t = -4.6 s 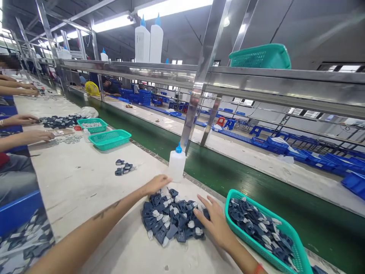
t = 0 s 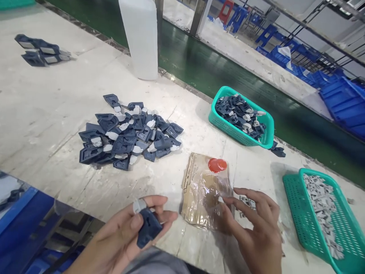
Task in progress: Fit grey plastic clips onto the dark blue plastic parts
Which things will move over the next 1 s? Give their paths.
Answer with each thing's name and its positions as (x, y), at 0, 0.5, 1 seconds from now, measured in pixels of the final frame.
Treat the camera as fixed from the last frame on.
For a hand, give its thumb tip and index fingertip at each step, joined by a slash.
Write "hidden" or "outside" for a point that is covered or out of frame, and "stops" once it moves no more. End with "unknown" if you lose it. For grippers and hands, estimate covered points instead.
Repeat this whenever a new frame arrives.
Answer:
small grey plastic clip: (221, 200) (211, 196) (213, 197)
right hand: (225, 204)/(226, 202) (214, 199)/(216, 197) (217, 199)/(219, 198)

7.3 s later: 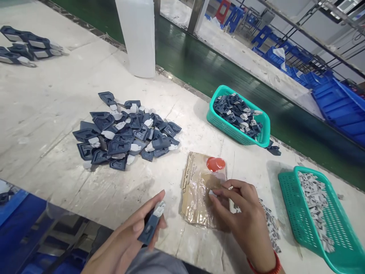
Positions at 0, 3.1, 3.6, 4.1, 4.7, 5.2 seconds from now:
dark blue plastic part with pale tip: (152, 225) (41, 74) stops
small grey plastic clip: hidden hidden (239, 232) (241, 230) (212, 193) (213, 193)
right hand: (214, 194)/(215, 191) (261, 215)/(253, 200) (240, 242)/(245, 231) (245, 239)/(250, 234) (216, 196)/(217, 194) (218, 198)/(218, 194)

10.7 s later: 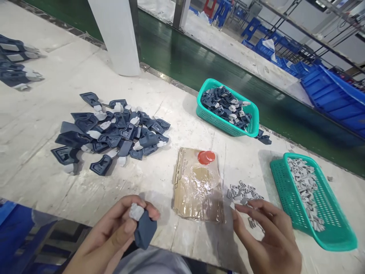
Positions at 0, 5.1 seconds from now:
dark blue plastic part with pale tip: (143, 226) (8, 78)
right hand: (233, 212)/(238, 208) (220, 203)/(222, 201)

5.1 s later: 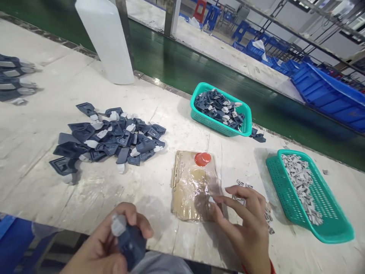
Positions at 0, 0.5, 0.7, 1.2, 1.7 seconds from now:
small grey plastic clip: (211, 199) (201, 185) (201, 186) (206, 187) (169, 229)
right hand: (218, 204)/(220, 202) (204, 188)/(205, 186) (206, 190)/(207, 187) (210, 193)/(212, 189) (175, 229)/(174, 226)

